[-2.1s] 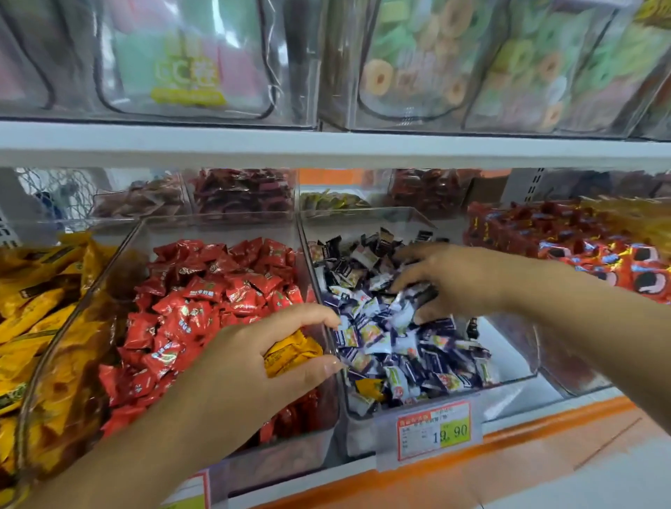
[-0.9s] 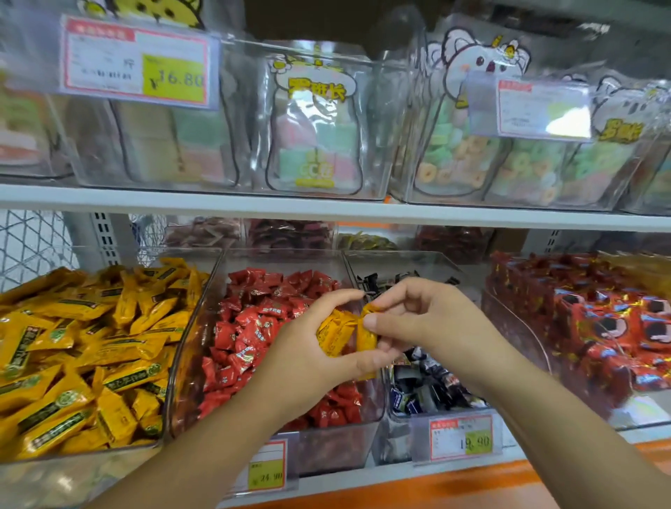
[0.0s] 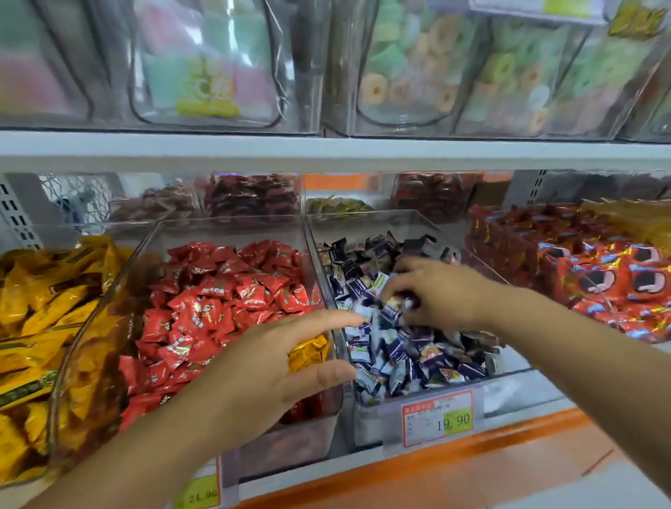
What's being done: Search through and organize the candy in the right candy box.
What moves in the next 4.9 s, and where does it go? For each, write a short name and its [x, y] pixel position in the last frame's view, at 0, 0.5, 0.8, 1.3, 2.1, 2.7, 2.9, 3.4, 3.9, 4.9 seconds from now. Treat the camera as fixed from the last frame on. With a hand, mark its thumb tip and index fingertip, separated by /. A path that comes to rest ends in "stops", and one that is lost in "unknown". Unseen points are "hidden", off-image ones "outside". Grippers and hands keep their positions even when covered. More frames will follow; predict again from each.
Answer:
bunch of yellow wrapped candies: [308, 353] [310, 343] [309, 342] [308, 344] [305, 344] [282, 333] [291, 334] [300, 362] [303, 378] outside
yellow wrapped candy: hidden hidden hidden hidden [388, 342] [330, 319] [337, 321] [304, 335] [304, 352] hidden
pile of navy and white wrapped candies: [398, 331] [389, 306] [403, 328] [390, 306] [398, 364] [398, 364] [398, 364] [398, 364] [387, 303] [386, 309]
left hand: [368, 375]/[378, 307] [360, 350]/[380, 295] [357, 350]/[375, 306] [356, 353]/[372, 300] [358, 354]/[366, 289] [355, 363]/[328, 303] [355, 362]/[326, 305] [342, 352]/[325, 317] [345, 390]/[330, 345] outside
right hand: [395, 321]/[372, 299] [421, 380]/[365, 335] [376, 316]/[359, 273] [411, 400]/[360, 383] [389, 335]/[370, 304] [336, 327]/[337, 285] [338, 330]/[337, 284] [371, 289]/[372, 276] [376, 375]/[363, 342] [178, 317]/[170, 283]

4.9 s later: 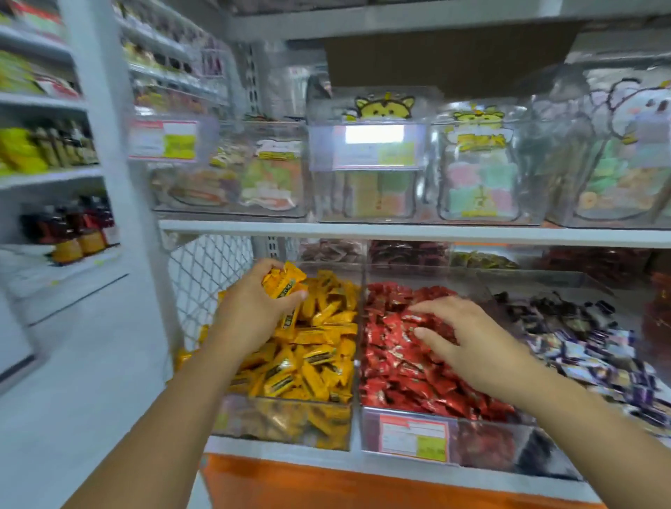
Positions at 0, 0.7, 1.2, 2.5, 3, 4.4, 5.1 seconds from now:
pile of navy and white wrapped candies: [582, 346] [582, 346] [582, 346] [578, 361] [565, 359] [564, 357] [582, 360]
left hand: [308, 288]/[288, 272] [321, 328]/[312, 294] [528, 354]/[524, 307] [554, 366]/[556, 338] [554, 366]/[552, 340] [554, 372]/[554, 343] [555, 369]/[554, 335]
right hand: [414, 329]/[404, 307] [389, 330]/[381, 304] [594, 380]/[578, 375] [609, 410]/[595, 376] [597, 434]/[584, 371] [593, 430]/[578, 409] [597, 336]/[556, 294]

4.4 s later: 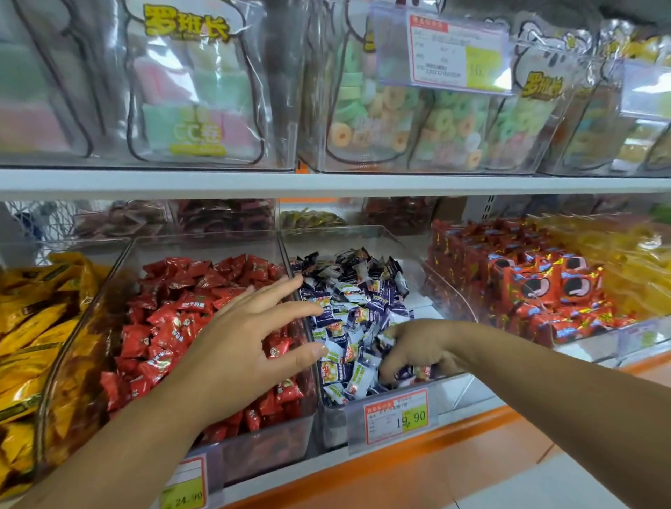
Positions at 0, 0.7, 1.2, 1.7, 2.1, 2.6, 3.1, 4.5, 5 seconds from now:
pile of navy and white wrapped candies: [354, 320] [357, 330] [357, 330] [350, 306] [359, 335] [367, 329] [358, 317] [363, 337] [380, 337]
red wrapped candy: hidden [393, 295] [356, 273] hidden hidden hidden hidden hidden hidden
right hand: [384, 381]/[376, 360] [387, 289]/[357, 250] [340, 259]/[327, 252] [355, 402]/[313, 361] [368, 335]/[342, 315] [346, 285]/[337, 266] [367, 361]/[342, 336] [290, 310]/[286, 290] [352, 331]/[334, 323]

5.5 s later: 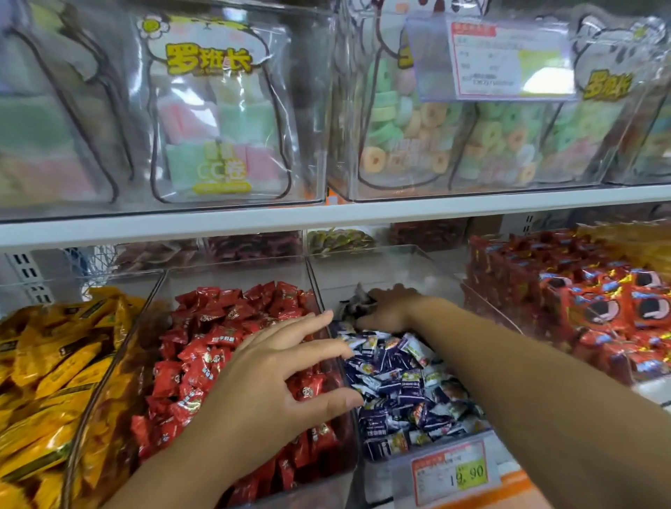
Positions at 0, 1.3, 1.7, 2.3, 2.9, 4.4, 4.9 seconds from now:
pile of navy and white wrapped candies: [404, 383] [415, 379] [415, 379] [413, 378] [418, 371] stops
red wrapped candy: hidden [346, 320] [356, 292] hidden hidden hidden hidden
right hand: [353, 322]/[367, 295] [350, 322]/[340, 306] [358, 278]/[351, 273] [374, 358]/[370, 299] [400, 267]/[391, 268] [392, 349]/[373, 304] [400, 298]/[382, 278]

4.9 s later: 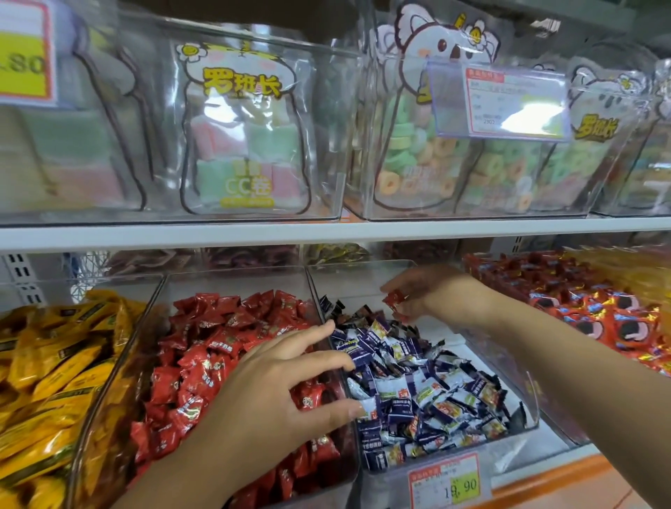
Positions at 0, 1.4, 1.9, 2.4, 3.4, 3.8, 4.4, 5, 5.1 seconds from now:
pile of navy and white wrapped candies: [419, 388] [416, 391] [409, 392] [406, 385] [413, 388] [412, 395] [412, 385] [409, 381] [412, 386]
right hand: [397, 312]/[380, 291] [384, 368]/[369, 325] [402, 383]/[366, 349] [383, 316]/[374, 317] [337, 283]/[328, 272] [372, 382]/[349, 316] [380, 385]/[398, 324] [376, 301]/[371, 279] [372, 291]/[359, 270]

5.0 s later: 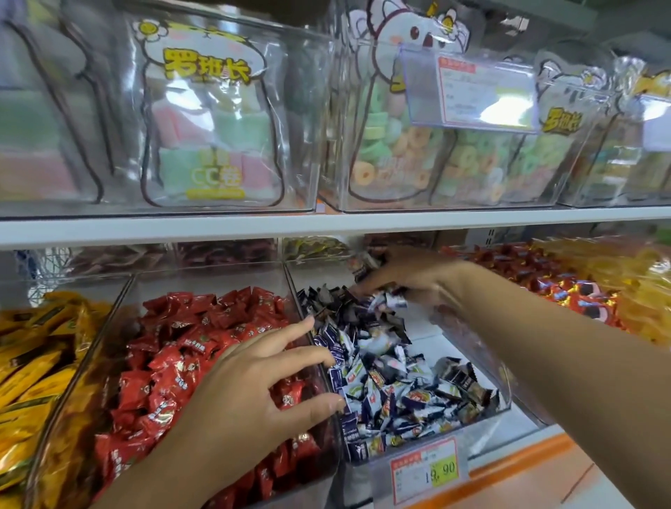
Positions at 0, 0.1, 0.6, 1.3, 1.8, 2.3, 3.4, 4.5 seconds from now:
pile of navy and white wrapped candies: [388, 373] [390, 377] [377, 373] [391, 373] [394, 378] [391, 372] [381, 380] [376, 366]
right hand: [355, 295]/[350, 273] [351, 285]/[338, 264] [370, 386]/[352, 317] [389, 348]/[365, 304] [354, 313]/[344, 276] [389, 360]/[368, 329] [331, 397]/[305, 349] [362, 406]/[314, 334]

